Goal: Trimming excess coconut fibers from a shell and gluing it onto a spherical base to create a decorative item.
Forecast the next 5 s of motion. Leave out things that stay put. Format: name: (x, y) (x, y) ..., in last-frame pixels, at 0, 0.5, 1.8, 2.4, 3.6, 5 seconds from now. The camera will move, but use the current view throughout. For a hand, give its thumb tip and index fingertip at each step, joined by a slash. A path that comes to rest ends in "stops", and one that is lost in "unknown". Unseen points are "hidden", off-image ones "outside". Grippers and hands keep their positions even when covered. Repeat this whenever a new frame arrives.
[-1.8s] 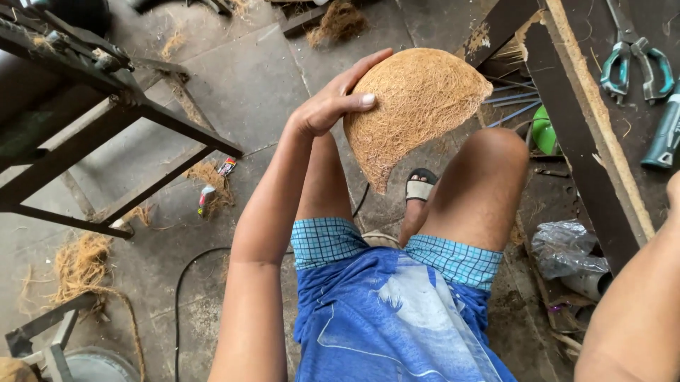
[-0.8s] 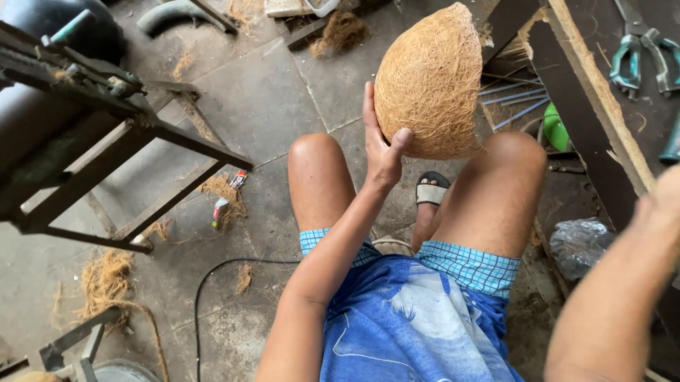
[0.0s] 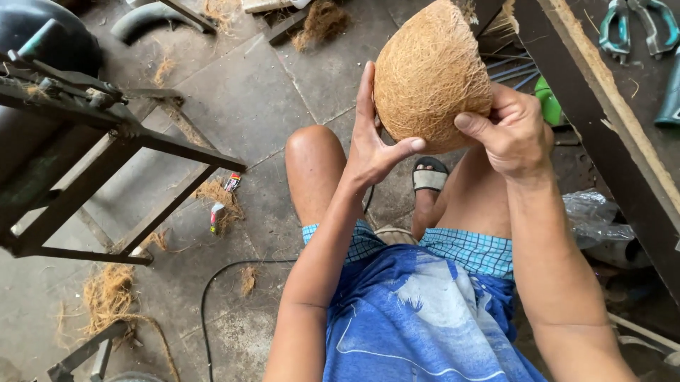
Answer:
dome-shaped coconut fiber shell: (431, 79) (436, 79) (418, 87) (418, 84) (416, 81) (452, 59)
left hand: (422, 141)/(367, 65) (428, 150)/(374, 71) (430, 155)/(380, 87) (431, 159)/(363, 84) (403, 132)/(350, 69) (352, 133)/(333, 106)
right hand: (456, 117)/(451, 96) (481, 115)/(461, 83) (457, 125)/(473, 138) (439, 135)/(440, 103) (431, 125)/(437, 79) (493, 92)/(488, 83)

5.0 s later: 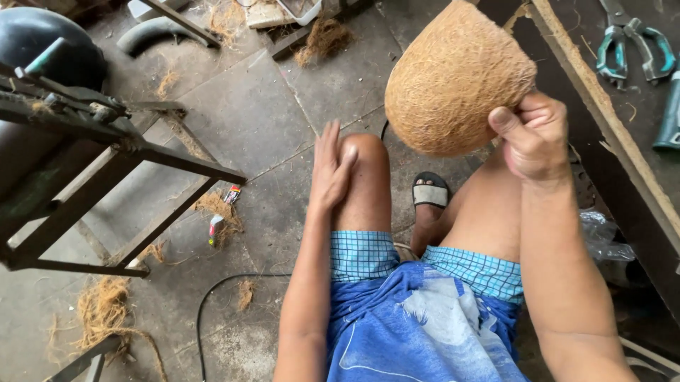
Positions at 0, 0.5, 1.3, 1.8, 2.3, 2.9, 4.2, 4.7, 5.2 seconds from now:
dome-shaped coconut fiber shell: (455, 81) (481, 66) (567, 102) outside outside outside outside outside outside
left hand: (355, 150)/(337, 122) (344, 90)/(399, 71) (496, 116)/(494, 61) (651, 6)/outside outside outside (632, 28)/outside (653, 8)/outside (658, 25)/outside
right hand: (495, 113)/(490, 104) (491, 138)/(477, 140) (602, 105)/(614, 78) outside (675, 30)/outside outside outside outside outside

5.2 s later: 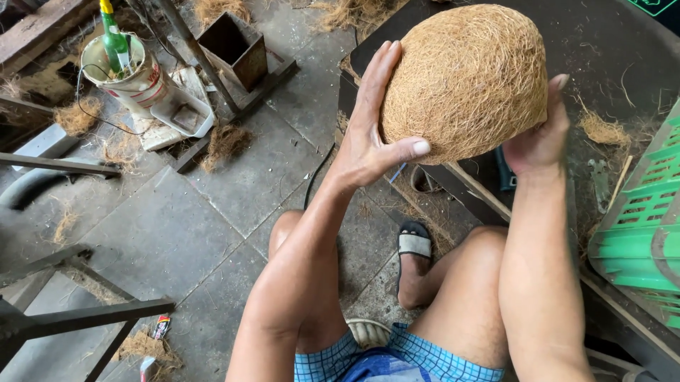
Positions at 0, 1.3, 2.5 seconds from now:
dome-shaped coconut fiber shell: (464, 82) (441, 71) (394, 64)
left hand: (426, 148)/(396, 51) (457, 162)/(457, 113) (381, 107)/(377, 75)
right hand: (564, 80)/(511, 52) (514, 90)/(497, 62) (405, 150)/(429, 90)

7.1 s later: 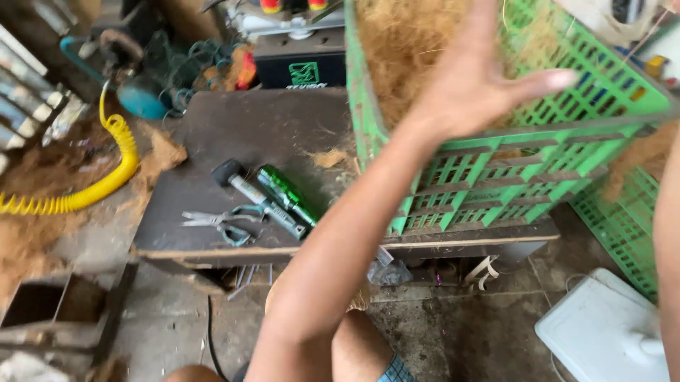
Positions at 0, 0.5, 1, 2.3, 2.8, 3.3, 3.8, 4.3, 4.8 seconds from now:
dome-shaped coconut fiber shell: (359, 297) (359, 297) (359, 297) (359, 297) (359, 297) (359, 297) (359, 297) (359, 297) (268, 307)
tuft of loose coconut fibers: hidden hidden hidden (284, 297) (287, 297) (288, 294) (298, 297) (295, 302) (302, 298)
left hand: (564, 78)/outside (432, 101)/(416, 108) unknown

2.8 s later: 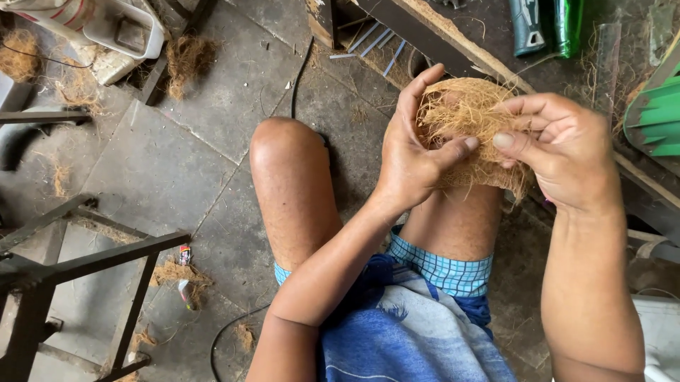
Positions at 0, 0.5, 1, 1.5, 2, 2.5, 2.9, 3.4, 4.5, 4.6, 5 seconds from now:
dome-shaped coconut fiber shell: (470, 161) (470, 161) (470, 161) (470, 161) (460, 124) (476, 127) (474, 131) (475, 134) (474, 132) (471, 128) (467, 126)
tuft of loose coconut fibers: (470, 122) (471, 118) (481, 132) (477, 136) (486, 137) (514, 144) (515, 147) (516, 146) (488, 132) (483, 123) (474, 118)
left hand: (476, 142)/(440, 68) (457, 138)/(428, 66) (460, 129)/(441, 106) (453, 126)/(443, 115) (479, 164)/(479, 138) (503, 150)/(529, 129) (494, 152)/(516, 118) (497, 158)/(513, 117) (442, 121)/(437, 101) (447, 114)/(444, 98) (449, 109)/(444, 114)
right hand: (492, 138)/(501, 106) (506, 121)/(522, 106) (507, 134)/(518, 128) (485, 119)/(493, 123) (484, 111)/(492, 117) (536, 122)/(545, 110) (483, 210)/(499, 202) (564, 202)/(564, 211) (551, 166)/(557, 135) (502, 170)/(523, 117) (470, 183)/(482, 122)

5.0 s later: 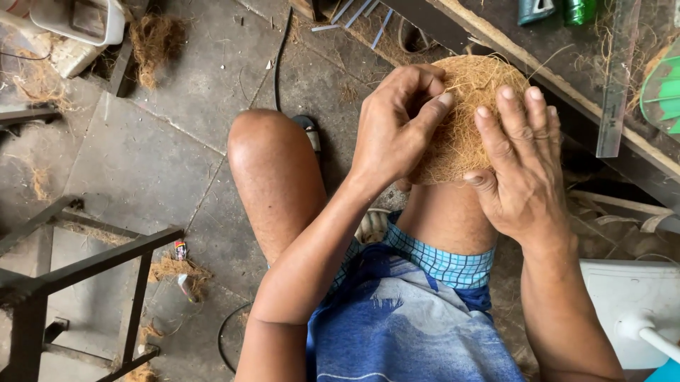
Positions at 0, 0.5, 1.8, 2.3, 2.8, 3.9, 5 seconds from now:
dome-shaped coconut fiber shell: (465, 119) (460, 131) (458, 123) (452, 124) stops
left hand: (444, 97)/(439, 104) (482, 88)/(484, 67) outside (451, 88)/(455, 81) (436, 85)/(457, 93) (376, 52)/(373, 54) (269, 14)/outside

